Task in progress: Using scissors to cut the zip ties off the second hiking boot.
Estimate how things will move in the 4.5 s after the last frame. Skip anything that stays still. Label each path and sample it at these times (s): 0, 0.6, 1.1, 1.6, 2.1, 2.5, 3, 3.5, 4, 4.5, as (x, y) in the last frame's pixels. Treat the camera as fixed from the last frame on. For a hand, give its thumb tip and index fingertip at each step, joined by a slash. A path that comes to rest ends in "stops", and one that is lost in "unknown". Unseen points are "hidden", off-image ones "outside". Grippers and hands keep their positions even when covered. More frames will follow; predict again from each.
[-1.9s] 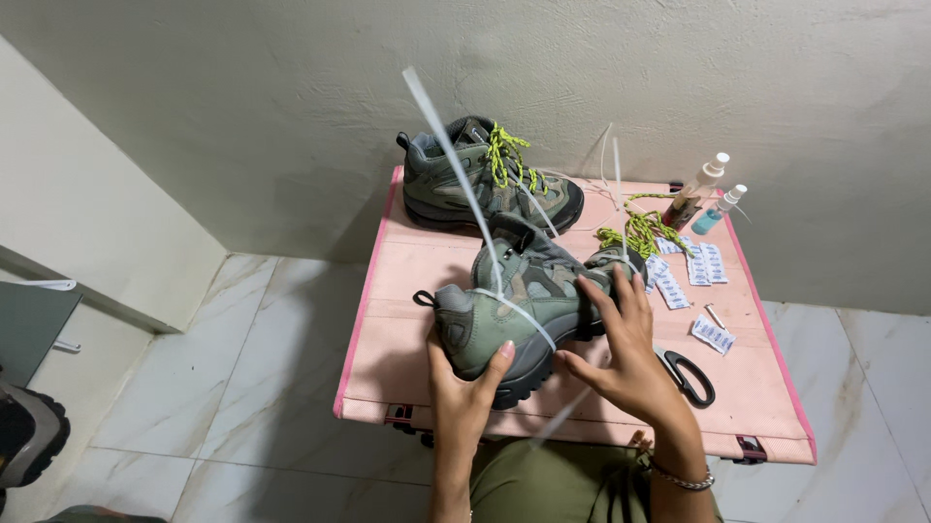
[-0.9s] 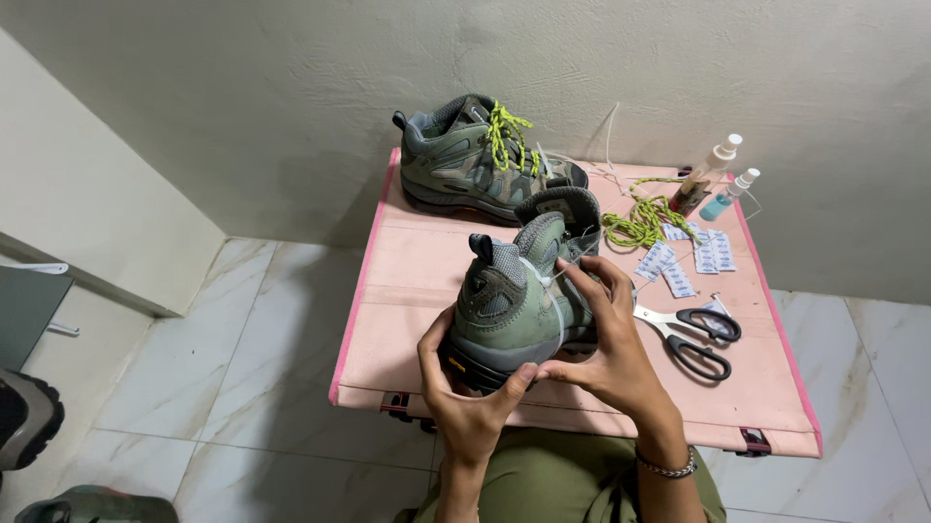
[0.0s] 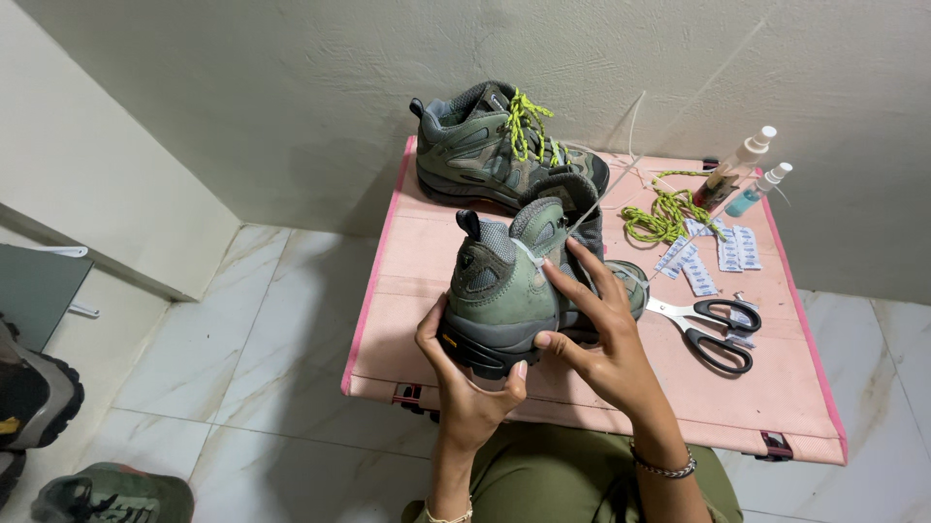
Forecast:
unlaced green hiking boot with zip ties: (527, 276) (537, 281) (537, 279) (531, 280) (532, 284) (512, 283) (547, 285) (595, 304) (608, 308) (609, 313)
left hand: (518, 376)/(448, 308) (543, 373)/(463, 316) (544, 374)/(464, 314) (531, 366)/(450, 310) (537, 362)/(445, 331) (501, 348)/(431, 338) (551, 355)/(454, 327) (621, 405)/(565, 391) (647, 438)/(613, 416) (649, 464)/(567, 360)
right hand: (539, 344)/(546, 275) (541, 355)/(563, 278) (548, 349)/(558, 272) (591, 328)/(592, 279) (589, 322)/(592, 280) (582, 326)/(604, 265) (615, 314)/(659, 259) (640, 382)/(643, 280) (658, 365)/(651, 296) (670, 370)/(653, 293)

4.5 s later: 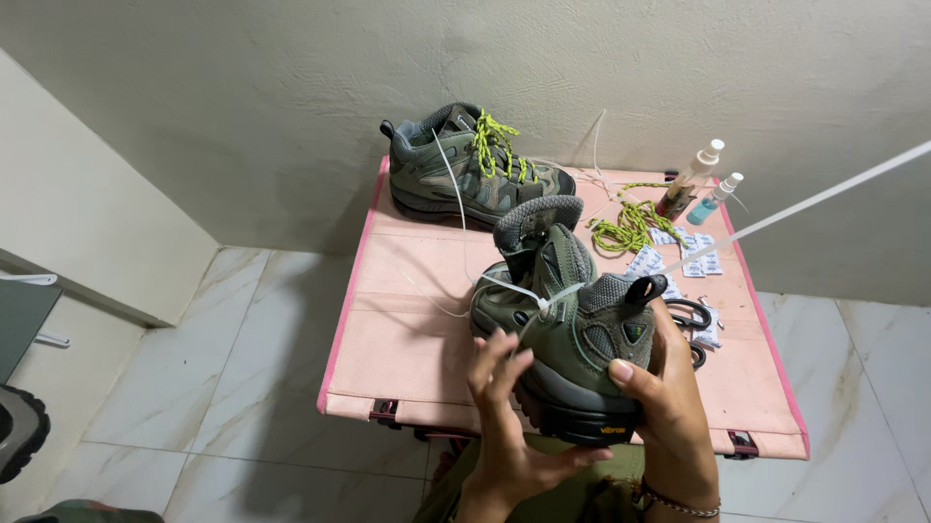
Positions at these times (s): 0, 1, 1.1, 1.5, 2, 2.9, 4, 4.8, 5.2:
unlaced green hiking boot with zip ties: (564, 320) (519, 318) (518, 311) (523, 305) (537, 314) (540, 308) (550, 271) (547, 284) (550, 290)
left hand: (607, 463)/(526, 366) (590, 373)/(522, 348) (608, 366)/(522, 340) (592, 368)/(493, 343) (618, 351)/(556, 271) (620, 339)/(562, 262) (536, 351)/(468, 282) (400, 356)/(349, 358) (472, 371)/(474, 336)
right hand: (619, 370)/(607, 299) (662, 375)/(622, 269) (622, 398)/(630, 273) (621, 370)/(628, 278) (634, 380)/(624, 280) (651, 337)/(636, 277) (589, 309)/(611, 266) (608, 326)/(618, 320) (619, 332)/(645, 347)

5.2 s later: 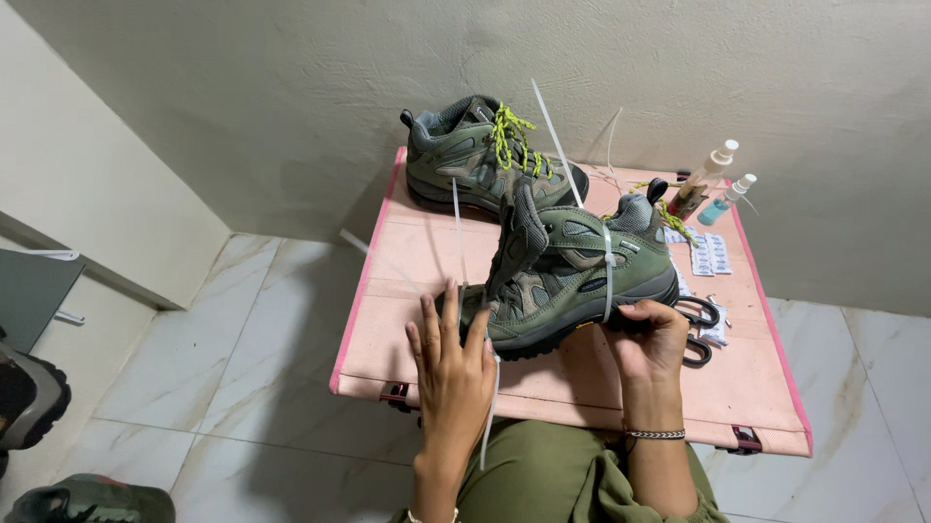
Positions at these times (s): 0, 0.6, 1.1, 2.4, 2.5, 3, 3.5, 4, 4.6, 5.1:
unlaced green hiking boot with zip ties: (564, 279) (565, 268) (553, 261) (569, 284) (567, 286) (562, 303) (541, 298) (443, 317) (410, 327) (518, 330)
left hand: (486, 354)/(489, 320) (514, 343)/(496, 306) (503, 338)/(488, 312) (520, 342)/(448, 295) (520, 343)/(438, 294) (481, 336)/(408, 333) (609, 377)/(524, 360) (498, 404)/(396, 366) (377, 397)/(334, 376) (450, 347)/(444, 310)
right hand: (630, 323)/(655, 338) (629, 307)/(641, 298) (544, 332)/(560, 302) (656, 279)/(679, 262) (650, 280)/(677, 263) (632, 308)/(648, 290) (594, 317)/(628, 330) (501, 381)/(490, 330) (561, 332)/(550, 311) (602, 334)/(611, 290)

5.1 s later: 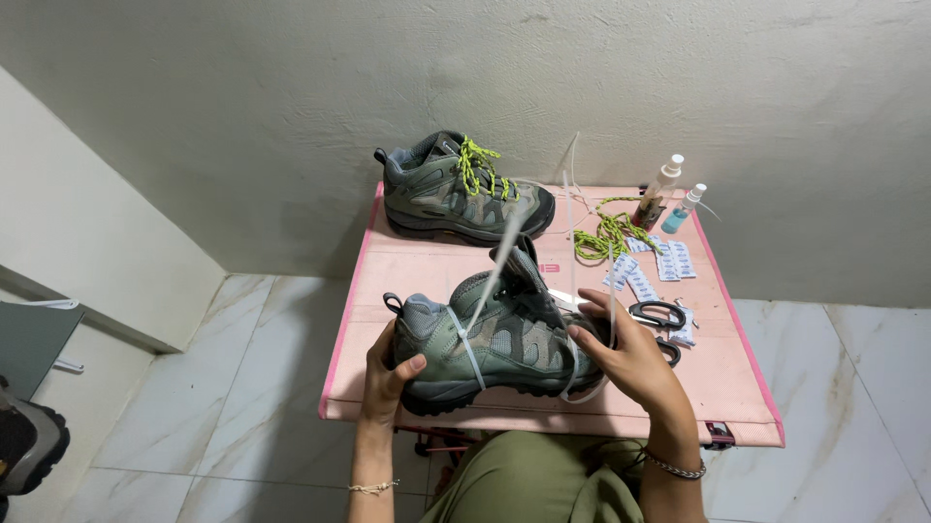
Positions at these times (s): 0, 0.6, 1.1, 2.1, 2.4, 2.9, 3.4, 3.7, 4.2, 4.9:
unlaced green hiking boot with zip ties: (495, 341) (483, 343) (491, 338) (515, 381) (524, 386) (521, 382) (526, 387) (526, 384) (537, 384) (541, 384)
black-handled scissors: (628, 318) (628, 318) (614, 325) (570, 416) (566, 393) (567, 386) (584, 387) (596, 384) (627, 413) (639, 428)
left hand: (431, 361)/(426, 328) (411, 337)/(385, 308) (417, 318)/(405, 314) (444, 346)/(433, 357) (451, 351)/(434, 344) (467, 351)/(428, 326) (475, 350)/(434, 322) (473, 350)/(434, 322) (477, 367)/(441, 330) (482, 383)/(441, 332)
right hand: (572, 340)/(580, 298) (631, 348)/(612, 314) (636, 361)/(646, 336) (637, 456)/(637, 423) (628, 420)/(636, 406) (612, 411)/(618, 408) (621, 416)/(621, 401) (629, 415)/(626, 394) (670, 423)/(666, 428) (674, 432)/(688, 444)

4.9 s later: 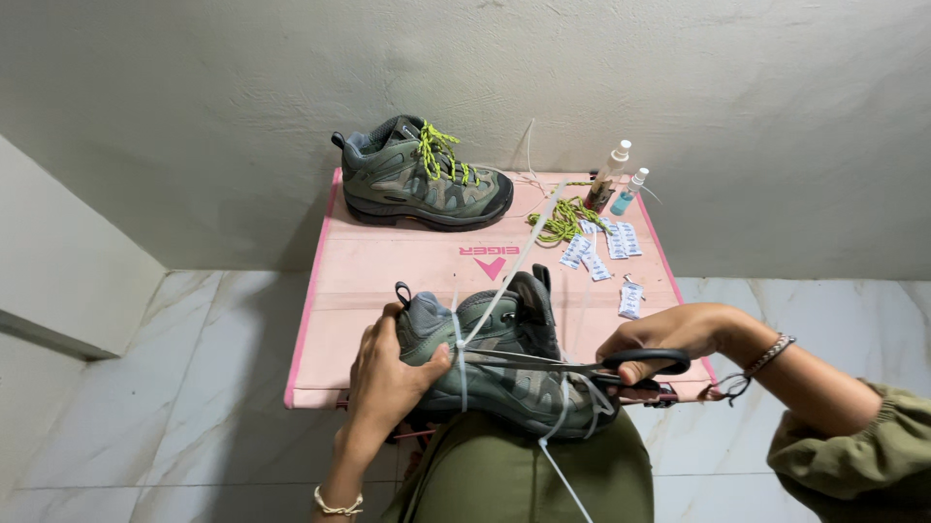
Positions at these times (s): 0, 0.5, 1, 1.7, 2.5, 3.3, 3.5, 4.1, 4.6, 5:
black-handled scissors: (594, 368) (567, 354) (555, 355) (554, 361) (548, 355) stops
left hand: (446, 361)/(403, 316) (446, 358)/(405, 316) (441, 358)/(401, 319) (435, 348)/(404, 316) (438, 339)/(404, 311) (558, 412)/(551, 393) (565, 371)/(578, 372) (585, 332)/(600, 345) (588, 343)/(606, 352) (592, 342)/(606, 350)
right hand: (622, 389)/(634, 400) (601, 394)/(587, 369) (591, 390)/(568, 373) (581, 395)/(584, 376) (579, 379)/(574, 376) (551, 390)/(581, 381) (548, 380)/(581, 382) (576, 364)/(588, 367) (580, 369)/(595, 359) (560, 381)/(598, 356)

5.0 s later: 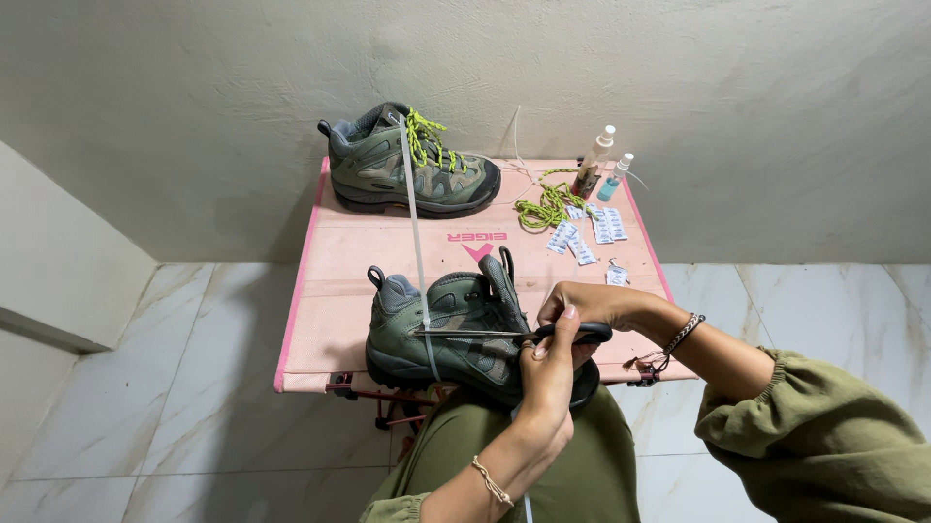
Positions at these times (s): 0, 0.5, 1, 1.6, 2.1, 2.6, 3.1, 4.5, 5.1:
unlaced green hiking boot with zip ties: (468, 336) (468, 336) (468, 336) (468, 336) (470, 326) (489, 298) (493, 287) stops
black-handled scissors: (527, 336) (524, 336) (530, 337) (534, 336) (532, 340) (518, 327) (528, 312) stops
left hand: (572, 318)/(586, 326) (570, 322)/(577, 329) (581, 324)/(586, 349) (587, 330)/(588, 355) (586, 334)/(579, 367) (560, 343)/(520, 353) (564, 362)/(549, 358) (577, 335)/(582, 363) (581, 326)/(580, 358)
right hand: (542, 357)/(579, 332) (541, 358)/(576, 334) (577, 362)/(560, 371) (546, 368)/(575, 368) (534, 371)/(559, 382) (511, 348)/(538, 371) (534, 325)/(552, 353) (520, 345)/(568, 363) (514, 337)/(562, 363)

